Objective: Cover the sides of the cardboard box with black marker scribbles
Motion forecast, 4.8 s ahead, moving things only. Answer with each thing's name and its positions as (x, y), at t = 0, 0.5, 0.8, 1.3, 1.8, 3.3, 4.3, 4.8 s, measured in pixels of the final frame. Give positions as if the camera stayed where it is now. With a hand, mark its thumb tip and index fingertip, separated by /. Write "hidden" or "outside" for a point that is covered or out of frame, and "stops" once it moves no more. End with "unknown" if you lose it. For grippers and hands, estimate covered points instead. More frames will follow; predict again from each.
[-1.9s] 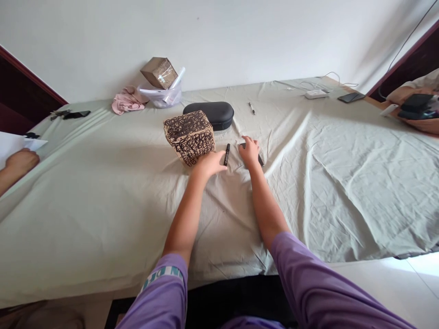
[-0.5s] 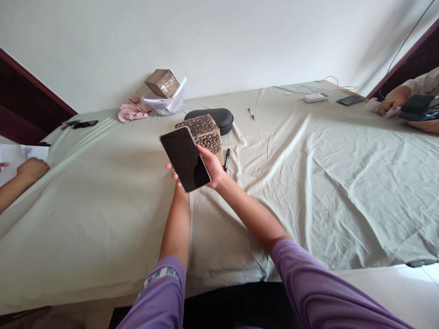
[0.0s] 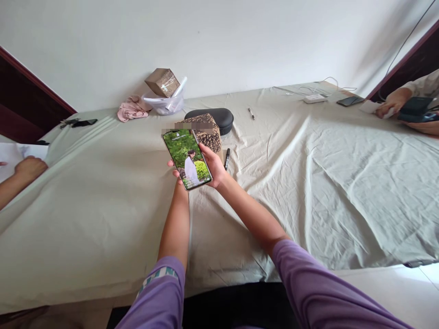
scribbled cardboard box: (207, 134) (183, 142) (182, 135) (173, 121) (206, 113) (189, 123) (217, 145) (229, 145)
smartphone in a clear case: (187, 159) (208, 143) (242, 155) (245, 164) stops
right hand: (194, 146)/(175, 148) (216, 130)/(206, 136) (243, 146)/(242, 151) (231, 157)/(240, 137) (237, 143)/(249, 99) unknown

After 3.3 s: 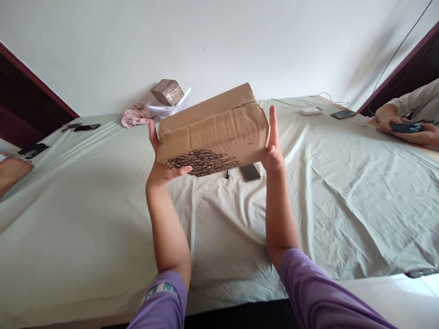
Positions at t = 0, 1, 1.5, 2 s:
scribbled cardboard box: (212, 133) (228, 152) (243, 153) (237, 146)

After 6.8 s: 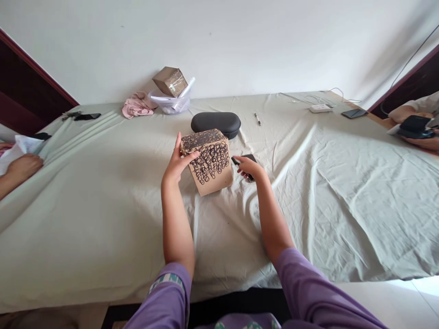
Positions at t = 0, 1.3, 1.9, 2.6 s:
scribbled cardboard box: (208, 162) (205, 162) (206, 157) (208, 150)
black marker: (240, 167) (232, 171) (231, 167) (241, 159)
left hand: (200, 153)/(181, 132) (187, 142)/(168, 141) unknown
right hand: (236, 168)/(232, 162) (216, 167)/(216, 169) (212, 163)/(215, 166) (235, 158)/(234, 153)

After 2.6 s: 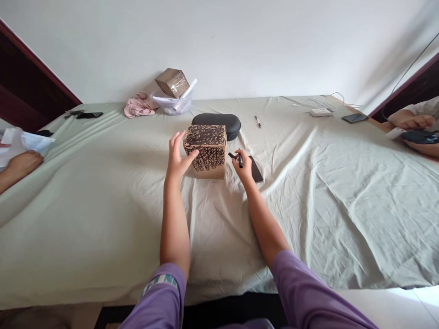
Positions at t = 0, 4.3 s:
scribbled cardboard box: (206, 151) (216, 144)
smartphone in a clear case: (254, 170) (197, 168)
black marker: (240, 161) (238, 175)
left hand: (197, 150)/(187, 137) (195, 172)/(183, 152)
right hand: (234, 159)/(234, 154) (206, 155)/(183, 149)

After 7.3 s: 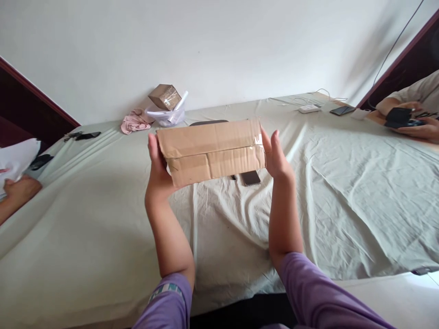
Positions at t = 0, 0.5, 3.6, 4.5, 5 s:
scribbled cardboard box: (211, 153) (224, 132) (216, 147) (203, 152) (201, 162)
black marker: (233, 177) (233, 177) (233, 177) (233, 177) (234, 157)
left hand: (197, 187)/(151, 133) (204, 182)/(175, 127) (204, 166)/(182, 127) (199, 168)/(169, 131) (196, 165)/(173, 139)

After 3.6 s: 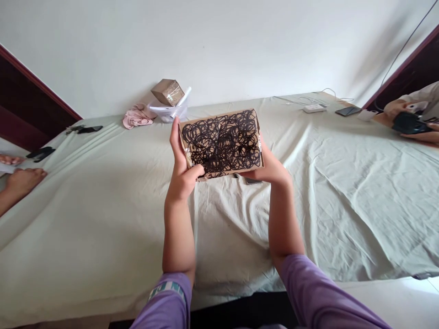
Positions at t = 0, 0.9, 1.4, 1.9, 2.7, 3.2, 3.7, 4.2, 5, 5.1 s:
scribbled cardboard box: (221, 144) (206, 149) (203, 159) (208, 161) (208, 161) (206, 161) (210, 171) (205, 168) (204, 166) (201, 162)
black marker: (236, 173) (236, 173) (238, 155) (236, 154) (238, 164) (239, 171) (260, 146) (231, 171) (227, 169) (231, 169)
left hand: (208, 163)/(186, 122) (202, 165)/(172, 127) (199, 162)/(176, 135) (203, 162)/(183, 138) (202, 163)/(184, 138) (200, 160)/(186, 140) (195, 157)/(186, 142) (188, 149)/(178, 145) (185, 151)/(175, 142) (189, 159)/(174, 138)
right hand: (230, 177)/(235, 123) (232, 167)/(235, 147) (237, 158)/(237, 149) (235, 156)/(233, 158) (227, 167)/(232, 169) (234, 165)/(234, 163) (251, 134)/(258, 136) (218, 165)/(216, 166) (214, 158)/(213, 159) (232, 147)/(226, 144)

